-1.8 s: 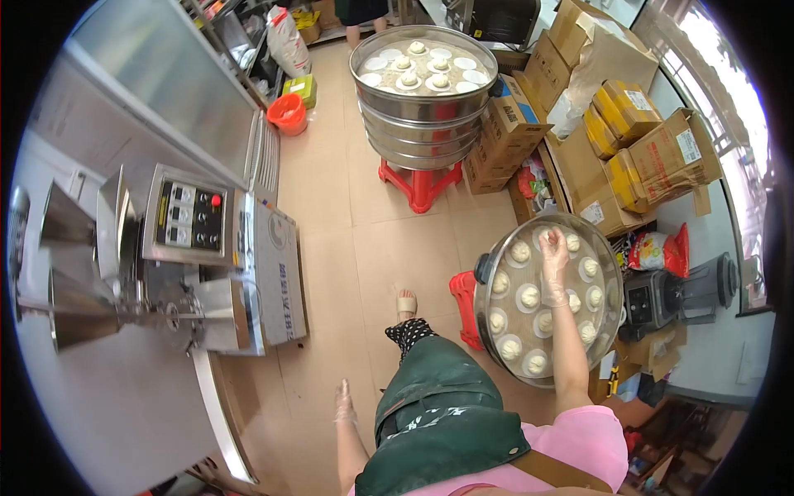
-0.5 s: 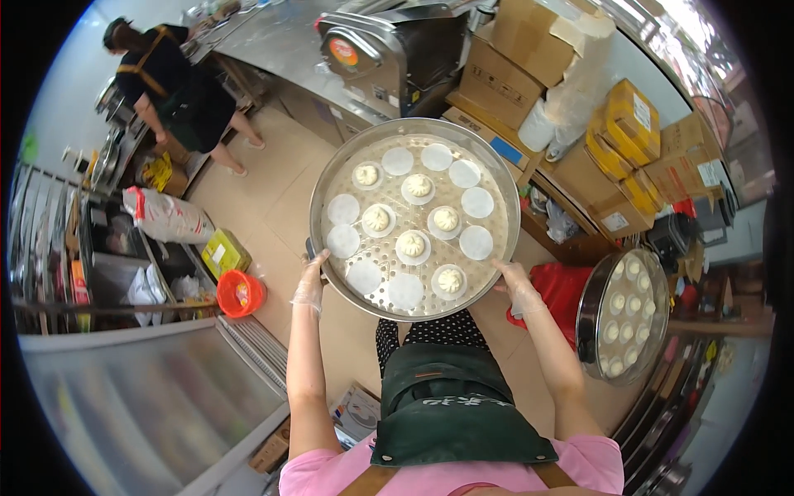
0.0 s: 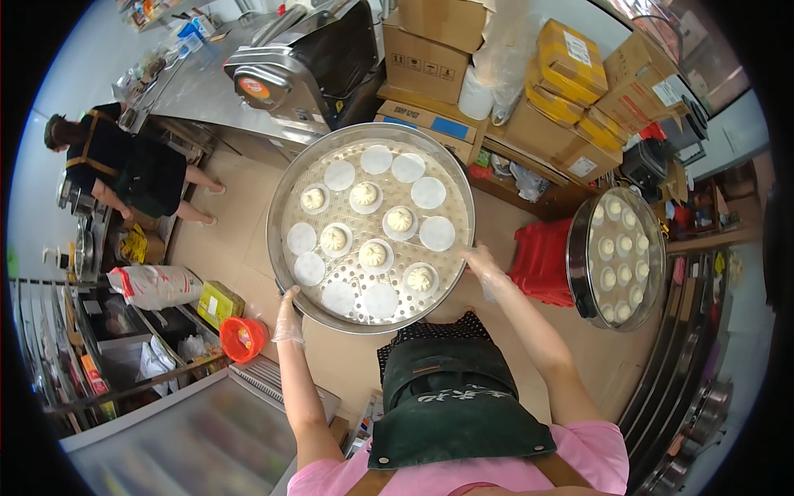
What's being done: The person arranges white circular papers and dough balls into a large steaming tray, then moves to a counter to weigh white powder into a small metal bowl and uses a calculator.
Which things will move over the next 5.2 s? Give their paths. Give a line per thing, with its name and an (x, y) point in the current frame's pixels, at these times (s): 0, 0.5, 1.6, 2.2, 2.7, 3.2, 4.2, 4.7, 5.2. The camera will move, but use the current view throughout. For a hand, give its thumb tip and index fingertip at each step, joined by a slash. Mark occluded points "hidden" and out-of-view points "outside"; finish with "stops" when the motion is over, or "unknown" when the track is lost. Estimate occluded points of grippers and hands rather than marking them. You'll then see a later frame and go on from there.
large round steamer tray with six buns: (371, 228) (371, 215) (616, 274) (633, 265) (629, 259) stops
left hand: (295, 288)/(294, 282) (270, 289)/(271, 283) (522, 278)/(513, 268) (570, 273)/(563, 255) (575, 286)/(561, 271) (584, 285)/(556, 269) (616, 277)/(616, 254) (600, 269)/(604, 251) (603, 271)/(608, 254)
right hand: (454, 251)/(468, 241) (454, 250)/(454, 242) (618, 327)/(610, 328) (638, 322)/(634, 318) (646, 303)/(641, 303) (633, 294)/(636, 283) (648, 311)/(654, 302) stops

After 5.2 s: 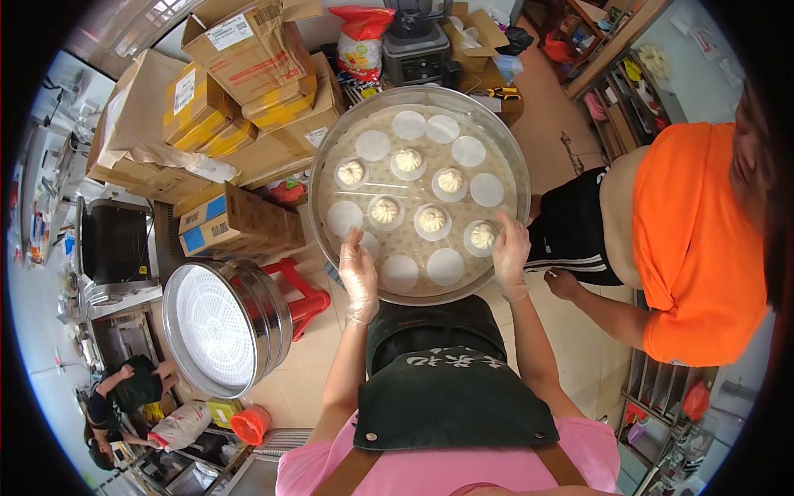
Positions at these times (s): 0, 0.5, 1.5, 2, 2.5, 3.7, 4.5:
left hand: (361, 252)/(354, 230) (387, 219)/(373, 206) (294, 212)/(326, 196) (333, 229)/(337, 217) (447, 243)/(447, 232) (339, 241)/(308, 234) (305, 317)/(283, 316)
right hand: (505, 231)/(503, 215) (459, 237)/(453, 219) (525, 171)/(497, 161) (513, 209)/(513, 200) (469, 238)/(481, 231) (481, 193)/(495, 171) (387, 150)/(385, 151)

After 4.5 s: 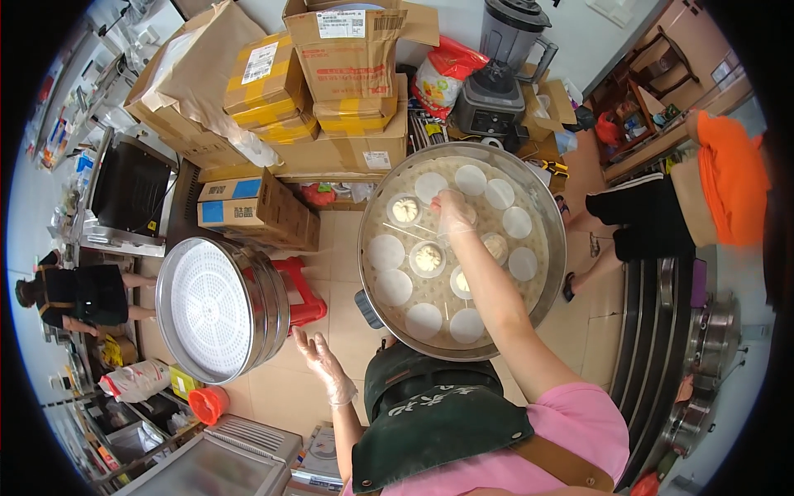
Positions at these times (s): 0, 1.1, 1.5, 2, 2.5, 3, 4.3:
left hand: (318, 337)/(294, 329) (321, 352)/(305, 343) unknown
right hand: (439, 195)/(436, 195) (445, 182)/(446, 176) (443, 179)/(444, 173) (445, 178)/(438, 166) (438, 171)/(433, 165) (442, 179)/(433, 173) (394, 252)/(399, 238)

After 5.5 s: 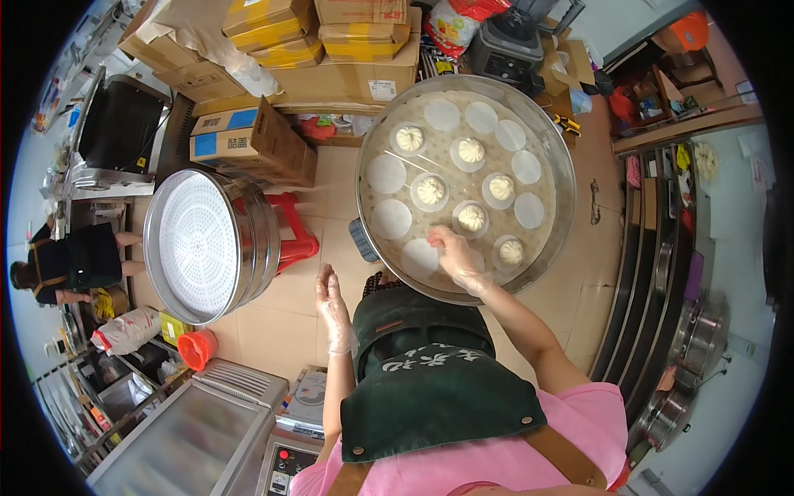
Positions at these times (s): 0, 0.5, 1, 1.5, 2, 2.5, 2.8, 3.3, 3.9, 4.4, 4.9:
left hand: (331, 278)/(327, 267) (335, 274)/(331, 262) (340, 273)/(336, 261) (346, 274)/(339, 261) (346, 276)/(340, 263) (344, 286)/(338, 274) (347, 280)/(341, 269) (347, 284)/(342, 273) stops
right hand: (438, 245)/(433, 235) (470, 257)/(466, 246) (477, 258)/(474, 250) (530, 206)/(532, 190) (532, 187)/(536, 183) (543, 173)/(543, 169) (546, 171)/(547, 170) (545, 172)/(547, 168) (525, 167)/(525, 162) (518, 145)/(526, 141) (525, 146)/(532, 139)

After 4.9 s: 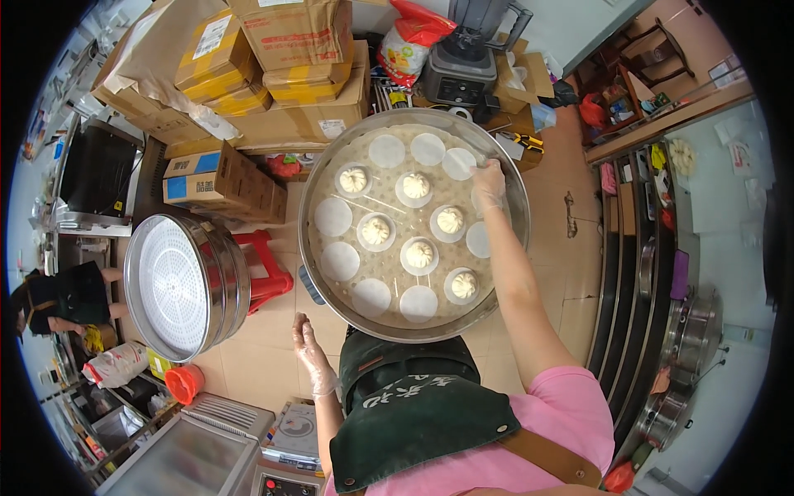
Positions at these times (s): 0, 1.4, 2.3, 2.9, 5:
left hand: (306, 325)/(302, 316) (307, 315)/(304, 305) (302, 326)/(300, 316) (300, 332)/(297, 321) (310, 361)/(310, 365)
right hand: (480, 171)/(488, 163) (472, 231)/(467, 214) (417, 267)/(411, 239) (374, 238)/(374, 212) (436, 282)/(436, 266)

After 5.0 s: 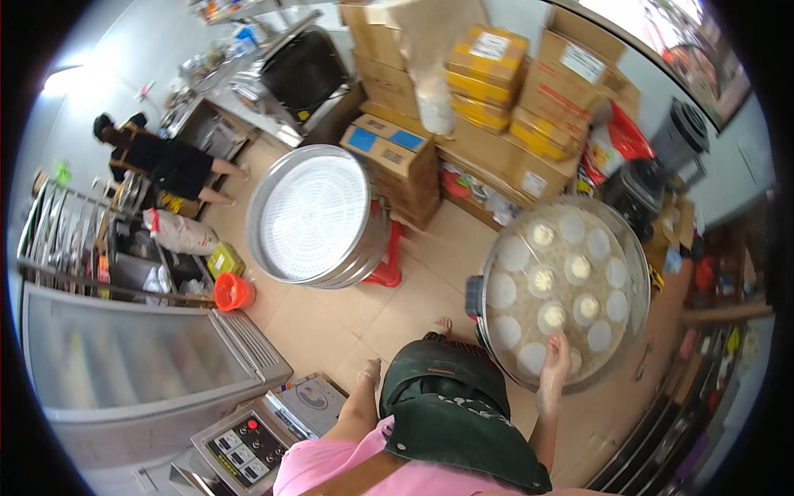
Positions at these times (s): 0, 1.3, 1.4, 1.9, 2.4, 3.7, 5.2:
left hand: (380, 356)/(374, 359) (391, 388)/(387, 389) (382, 382)/(380, 384) (366, 368)/(365, 376) (374, 343)/(373, 346) (377, 346)/(375, 349) (380, 343)/(377, 348)
right hand: (550, 346)/(556, 333) (496, 344)/(493, 335) (491, 343)/(489, 334) (479, 352)/(489, 340) (481, 347)/(490, 338) stops

